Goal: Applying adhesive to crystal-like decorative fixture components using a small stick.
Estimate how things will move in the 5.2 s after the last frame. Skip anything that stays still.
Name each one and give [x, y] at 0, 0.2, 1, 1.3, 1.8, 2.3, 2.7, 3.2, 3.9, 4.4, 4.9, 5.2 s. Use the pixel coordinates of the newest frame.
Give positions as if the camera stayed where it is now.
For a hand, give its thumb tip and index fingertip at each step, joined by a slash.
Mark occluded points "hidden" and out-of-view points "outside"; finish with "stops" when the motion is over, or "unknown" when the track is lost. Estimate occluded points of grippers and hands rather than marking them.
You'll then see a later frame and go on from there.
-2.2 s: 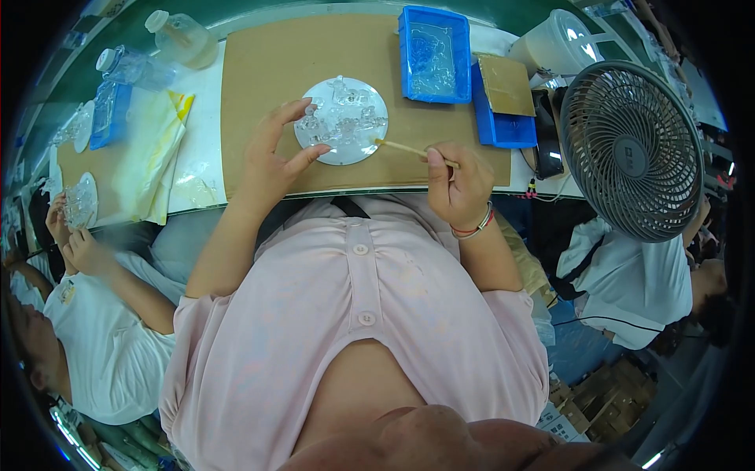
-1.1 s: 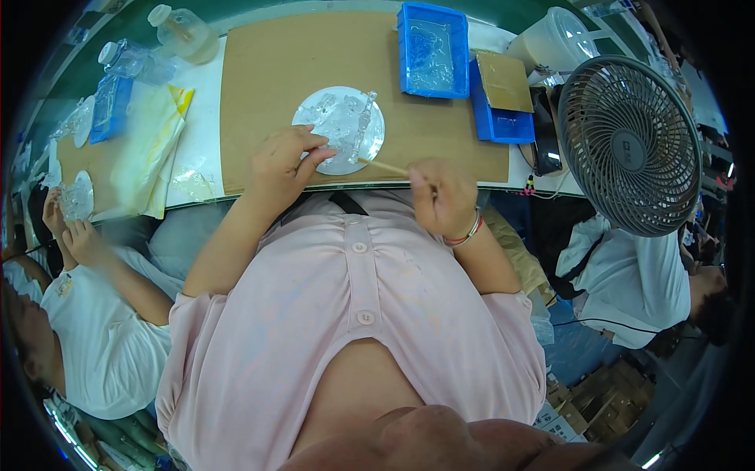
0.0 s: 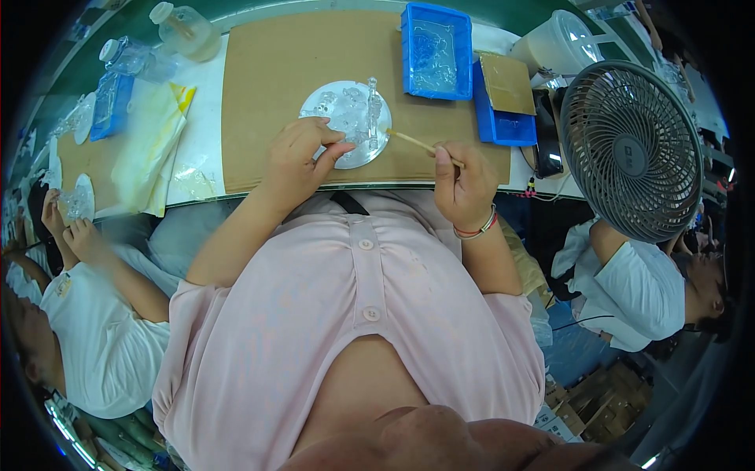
thin wooden glue brush: [425, 147] [410, 164] [385, 179] [429, 150] [409, 169] [437, 137] [413, 133] [409, 122] [404, 108] [394, 119] [454, 107] [464, 55]
crystal cross ornament on round mirror base: [346, 124] [346, 123] [348, 123] [352, 120] [356, 119] outside outside stops
crystal cross ornament on round mirror base: hidden hidden hidden hidden hidden hidden hidden hidden [92, 112] [76, 115] outside [329, 102]
left hand: [345, 145]/[335, 138] [347, 145]/[337, 138] [346, 147]/[337, 138] [349, 147]/[340, 137] [344, 148]/[343, 135] outside [436, 62]/[442, 67] unknown
right hand: [439, 152]/[441, 152] [427, 164]/[429, 164] [405, 183]/[410, 183] [442, 151]/[445, 154] [427, 175]/[429, 177] [452, 196]/[463, 189] [420, 179]/[418, 170] [409, 166]/[405, 152] [404, 164]/[404, 152] [399, 169]/[393, 159] [475, 155]/[470, 145] [479, 70]/[481, 67]

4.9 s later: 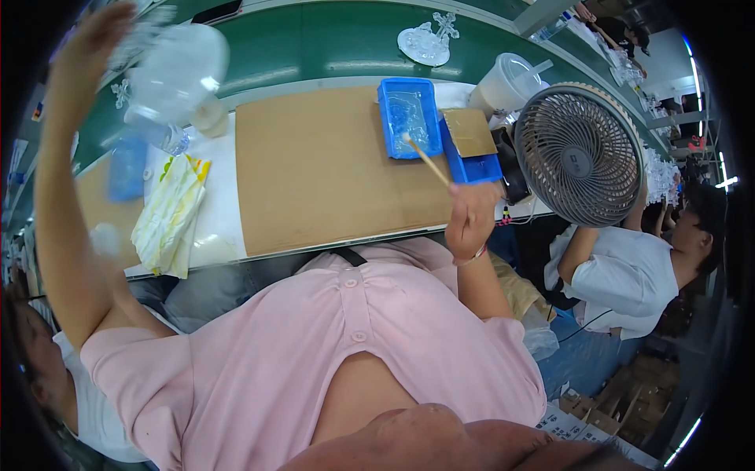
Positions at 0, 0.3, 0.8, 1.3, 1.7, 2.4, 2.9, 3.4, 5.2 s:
thin wooden glue brush: [431, 164] [431, 119] [422, 109] [433, 109] [430, 108] [449, 161] [387, 187] [374, 200] [403, 182]
crystal cross ornament on round mirror base: [179, 66] [334, 173] [340, 173] [340, 181] [344, 178] stops
left hand: [143, 30]/[156, 12] [328, 121]/[341, 108] [318, 153]/[316, 134] [315, 159]/[314, 148] [320, 162]/[318, 145] [317, 162]/[314, 148] stops
right hand: [452, 199]/[447, 192] [445, 128]/[446, 126] [437, 108]/[438, 108] [445, 102]/[449, 106] [452, 98]/[453, 106] [508, 168]/[502, 166] [401, 184]/[405, 187] [387, 204]/[390, 205] [426, 192]/[425, 191]

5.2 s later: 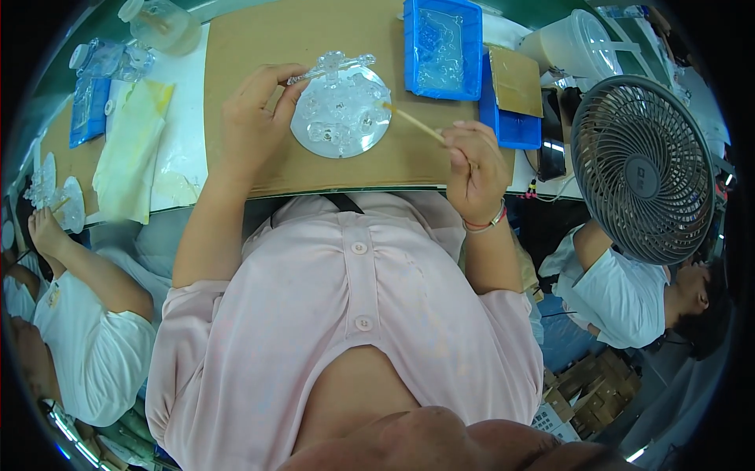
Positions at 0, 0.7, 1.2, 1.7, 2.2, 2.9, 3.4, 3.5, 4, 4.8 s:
thin wooden glue brush: [420, 126] [380, 149] [413, 149] [471, 66] [441, 131] [416, 147] [401, 158] [392, 160] [372, 149] [414, 157]
left hand: [303, 82]/[303, 71] [286, 97]/[281, 85] [291, 114]/[318, 43] [295, 128]/[313, 63] [303, 135]/[305, 67] [309, 139]/[305, 67] [322, 137]/[304, 77] [324, 137]/[304, 78] [334, 150]/[311, 88] [319, 144]/[305, 69]
right hand: [449, 146]/[448, 144] [410, 168]/[409, 165] [439, 166]/[436, 163] [497, 78]/[497, 75] [479, 140]/[473, 136] [444, 151]/[442, 153] [437, 168]/[432, 167] [425, 175]/[422, 174] [380, 169]/[383, 164] [438, 167]/[436, 168]

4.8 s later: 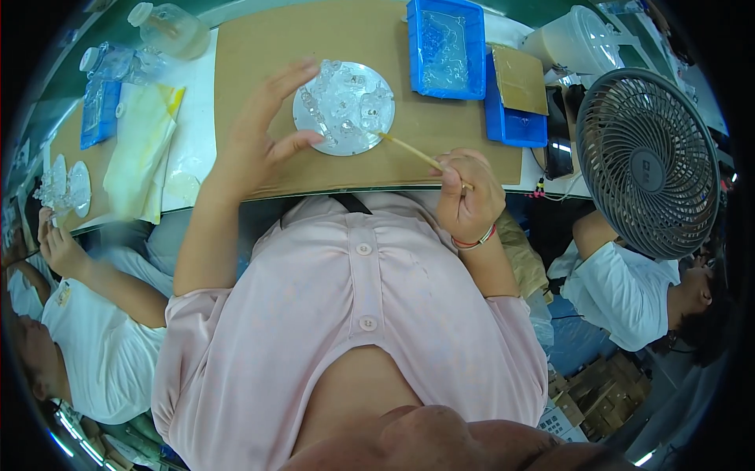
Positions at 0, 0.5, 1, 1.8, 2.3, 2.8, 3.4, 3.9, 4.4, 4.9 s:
thin wooden glue brush: [420, 155] [406, 156] [396, 154] [413, 146] [502, 129] [481, 120] [440, 132] [423, 152] [416, 177] [414, 171]
crystal cross ornament on round mirror base: [343, 107] [329, 112] [338, 114] [344, 114] [345, 112] [345, 112] [349, 120] [349, 120] [358, 124] [365, 125]
left hand: [327, 144]/[311, 71] [301, 133]/[292, 109] [320, 140]/[315, 128] [326, 139]/[324, 129] [327, 140]/[317, 119] [308, 123]/[308, 100] [317, 135]/[318, 120] [319, 136]/[317, 121] [340, 141]/[333, 129] [357, 142]/[350, 133]
right hand: [444, 165]/[442, 166] [430, 159]/[431, 163] [419, 162]/[422, 161] [439, 149]/[438, 146] [543, 151]/[533, 141] [522, 138]/[513, 134] [467, 133]/[464, 134] [455, 146]/[453, 146] [443, 179]/[441, 181] [432, 193]/[432, 188]

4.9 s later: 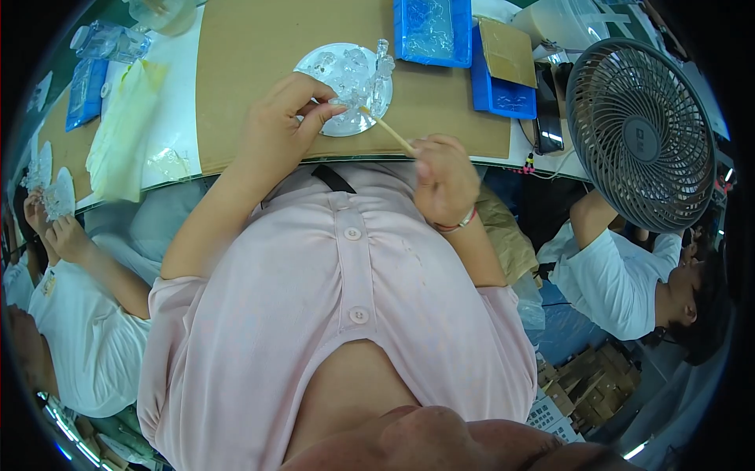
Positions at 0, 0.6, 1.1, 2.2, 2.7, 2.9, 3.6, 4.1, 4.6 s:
thin wooden glue brush: [394, 134] [386, 143] [422, 116] [406, 116] [403, 102] [411, 108] [435, 134] [481, 110] [387, 95]
crystal cross ornament on round mirror base: [343, 89] [347, 87] [339, 80] [333, 98] [338, 99] [338, 100] [337, 94] [321, 88] [292, 77]
left hand: [335, 107]/[328, 98] [338, 108]/[327, 98] [336, 112]/[328, 100] [338, 153]/[338, 132] [337, 150]/[337, 128] [337, 150]/[337, 128] [336, 146]/[335, 128] [283, 117]/[297, 102] [274, 114]/[247, 76]
right hand: [413, 157]/[413, 153] [418, 156]/[418, 157] [457, 123]/[450, 125] [452, 126]/[441, 121] [441, 101]/[434, 100] [444, 111]/[438, 107] [475, 142]/[473, 136] [552, 125]/[533, 114] [429, 95]/[426, 91]

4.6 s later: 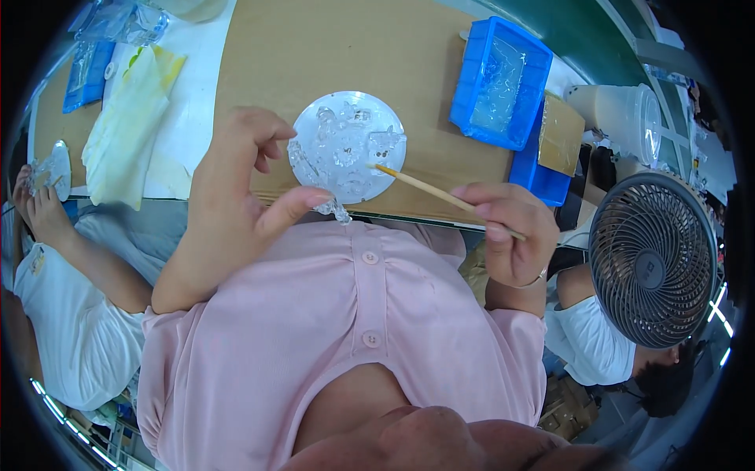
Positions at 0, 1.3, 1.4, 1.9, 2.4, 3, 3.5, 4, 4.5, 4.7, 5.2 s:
thin wooden glue brush: [446, 198] [485, 206] [502, 199] [547, 200] [538, 194] [541, 188] [537, 185] [549, 176] [538, 97] [541, 100] [537, 117]
crystal cross ornament on round mirror base: [347, 148] [350, 149] [347, 148] outside [658, 76] stops
crystal cross ornament on round mirror base: hidden hidden hidden hidden hidden hidden hidden outside [446, 33] [357, 153] [361, 154]
left hand: [318, 185]/[291, 129] [331, 212]/[316, 181] [331, 200]/[313, 169] outside unknown
right hand: [489, 218]/[486, 204] [549, 248]/[536, 217] [584, 257]/[571, 226] [596, 285]/[595, 253] [589, 259]/[584, 234] [591, 249]/[585, 226] [590, 251]/[581, 228] [577, 216]/[575, 203] [540, 117]/[547, 110] [555, 119]/[559, 116] [568, 125]/[564, 126]

